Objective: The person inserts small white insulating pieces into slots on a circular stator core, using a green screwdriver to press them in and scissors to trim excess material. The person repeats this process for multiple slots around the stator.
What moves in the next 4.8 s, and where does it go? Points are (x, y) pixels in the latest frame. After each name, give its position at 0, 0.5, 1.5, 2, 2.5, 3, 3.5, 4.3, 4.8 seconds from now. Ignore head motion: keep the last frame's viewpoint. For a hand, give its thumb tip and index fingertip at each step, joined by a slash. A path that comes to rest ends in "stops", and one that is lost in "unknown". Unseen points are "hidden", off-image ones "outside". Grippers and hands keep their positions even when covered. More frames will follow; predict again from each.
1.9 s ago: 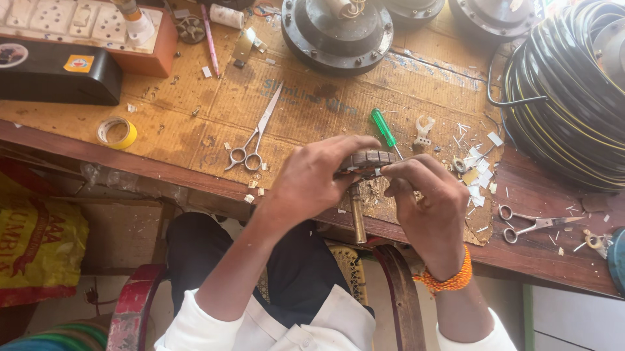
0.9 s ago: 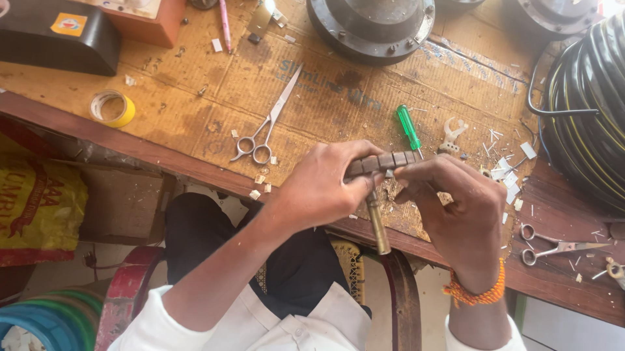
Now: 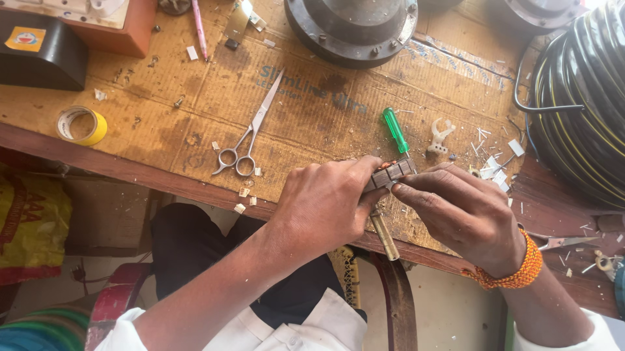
circular stator core with copper coils and shaft: (387, 175) (384, 169) (369, 184) (401, 198) (374, 186) (366, 184) (367, 179) (393, 185) (383, 181)
left hand: (377, 195)/(370, 174) (377, 191)/(378, 164) (353, 207)/(368, 166) (364, 196)/(388, 175) (351, 198)/(370, 162) (339, 190)/(361, 162) (339, 185)/(360, 162) (388, 206)/(401, 155) (373, 198)/(374, 162)

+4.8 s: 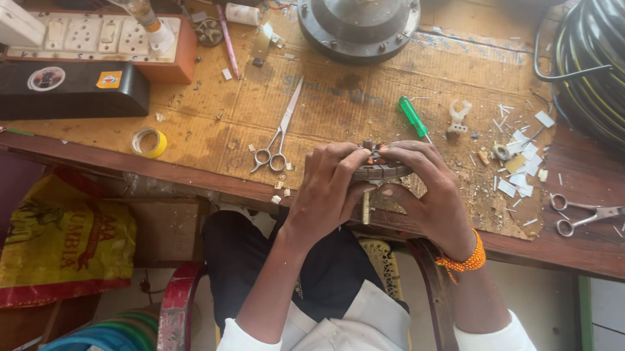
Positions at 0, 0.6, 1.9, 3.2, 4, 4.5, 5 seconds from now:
circular stator core with copper coils and shaft: (376, 167) (379, 166) (378, 163) (373, 159) (373, 157) (378, 156) (387, 156)
left hand: (371, 184)/(364, 150) (381, 191)/(372, 154) (381, 178)/(363, 154) (379, 182)/(366, 151) (374, 173)/(364, 149) (374, 175)/(365, 149) (383, 177)/(376, 145)
right hand: (381, 189)/(383, 150) (384, 181)/(394, 149) (386, 177)/(392, 146) (383, 180)/(396, 151) (388, 164)/(398, 157) (402, 167)/(408, 139) (407, 174)/(408, 146)

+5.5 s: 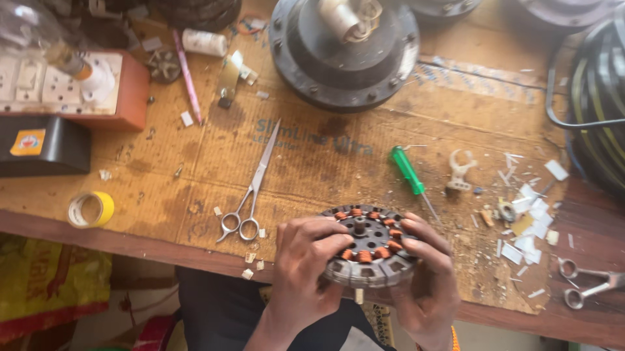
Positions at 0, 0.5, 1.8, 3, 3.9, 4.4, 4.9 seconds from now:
circular stator core with copper coils and shaft: (365, 246) (362, 246) (340, 251) (342, 246) (340, 243) (332, 244) (326, 249)
green-handled screwdriver: (411, 176) (411, 176) (428, 159) (436, 256) (476, 247) (438, 238) (446, 250)
left hand: (345, 265)/(344, 240) (339, 271)/(342, 239) (329, 241)/(330, 227) (345, 250)/(342, 219) (349, 247)/(351, 219) (334, 247)/(339, 223) (331, 253)/(335, 227)
right hand: (392, 270)/(410, 242) (395, 252)/(416, 229) (423, 187)/(425, 149) (398, 278)/(437, 277) (442, 265)/(461, 256) (404, 263)/(415, 255) (409, 277)/(421, 264)

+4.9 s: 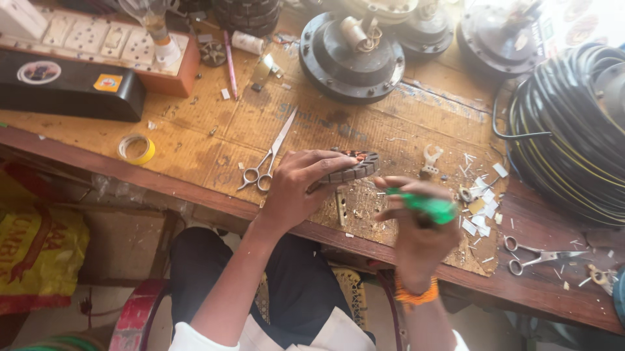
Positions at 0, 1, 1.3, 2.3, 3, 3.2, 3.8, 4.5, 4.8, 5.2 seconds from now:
green-handled screwdriver: (423, 205) (377, 159) stops
steel scissors: (544, 255) (544, 255) (544, 255) (544, 255) (544, 255) (544, 255) (552, 254) (531, 275) (466, 332) (417, 304)
small white insulating piece: hidden hidden hidden hidden (499, 226) (433, 258) (397, 295) (412, 274) (427, 256) (426, 256)
left hand: (342, 188)/(352, 158) (337, 184)/(339, 160) (338, 182)/(341, 157) (353, 176)/(335, 142) (336, 241)/(336, 236) (392, 283)/(395, 260) (389, 291)/(402, 286) (403, 274)/(410, 269) (424, 253)/(427, 248) (425, 251)/(428, 251)
right hand: (401, 194)/(410, 184) (362, 186)/(345, 145) (366, 183)/(346, 147) (513, 228)/(516, 221) (494, 225)/(494, 224) (441, 260)/(446, 252) (522, 253)/(527, 237) (531, 309)/(558, 287) (437, 338)/(443, 314) outside/(391, 316)

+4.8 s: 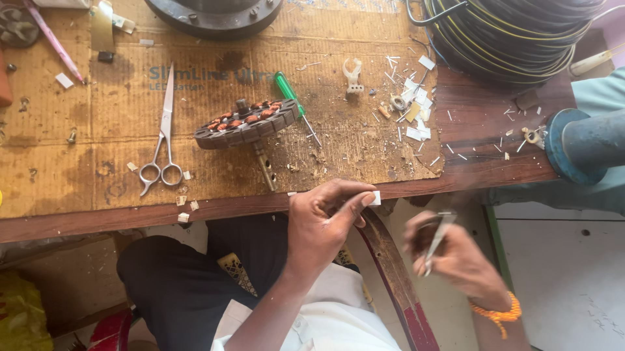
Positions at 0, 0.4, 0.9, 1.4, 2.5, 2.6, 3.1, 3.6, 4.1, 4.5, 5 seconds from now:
steel scissors: (436, 241) (385, 235) (383, 229) (407, 227) (486, 142) stops
small white insulating piece: (375, 198) (375, 196) (373, 194) (370, 193) (313, 224) (311, 226) (300, 227) (287, 228) (274, 229) hidden hidden
left hand: (370, 197)/(373, 190) (373, 192)/(375, 190) (369, 190)/(372, 191) (367, 187)/(371, 185) (308, 227)/(306, 222) (306, 228)/(304, 224) (279, 232)/(282, 230) (264, 234)/(261, 228) (276, 227)/(271, 221) (277, 224)/(274, 223) (271, 242)/(270, 238)
right hand: (411, 264)/(410, 237) (387, 302)/(363, 259) (383, 294)/(368, 260) (399, 269)/(385, 245) (324, 226)/(321, 215) (319, 229)/(318, 219) (290, 247)/(297, 236) (278, 231)/(277, 222) (287, 237)/(283, 226) (285, 225)/(286, 213) (287, 251)/(290, 246)

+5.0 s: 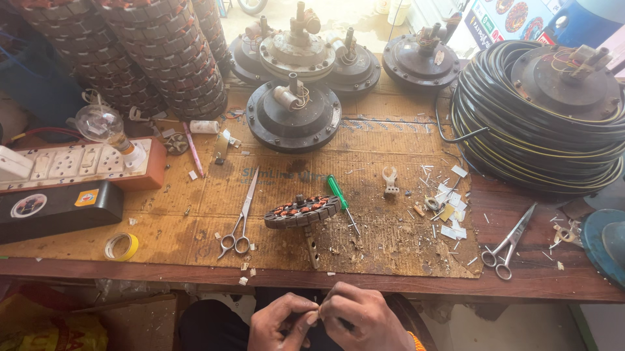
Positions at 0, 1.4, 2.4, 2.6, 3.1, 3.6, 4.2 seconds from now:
circular stator core with copper coils and shaft: (303, 212) (303, 212) (303, 212) (303, 212) (303, 212) (309, 215) (317, 228)
small white insulating piece: hidden hidden (320, 335) (344, 323) (393, 298) (407, 293) (401, 271)
left hand: (315, 313)/(314, 308) (305, 299)/(301, 296) (320, 337)/(312, 328) (325, 333)/(315, 333) (341, 293)/(328, 239) (304, 227)/(313, 195) (321, 234)/(315, 202)
right hand: (326, 319)/(328, 314) (315, 297)/(316, 288) (326, 330)/(330, 324) (329, 326)/(329, 321) (397, 297)/(396, 293) (416, 292)/(412, 284) (404, 272)/(403, 265)

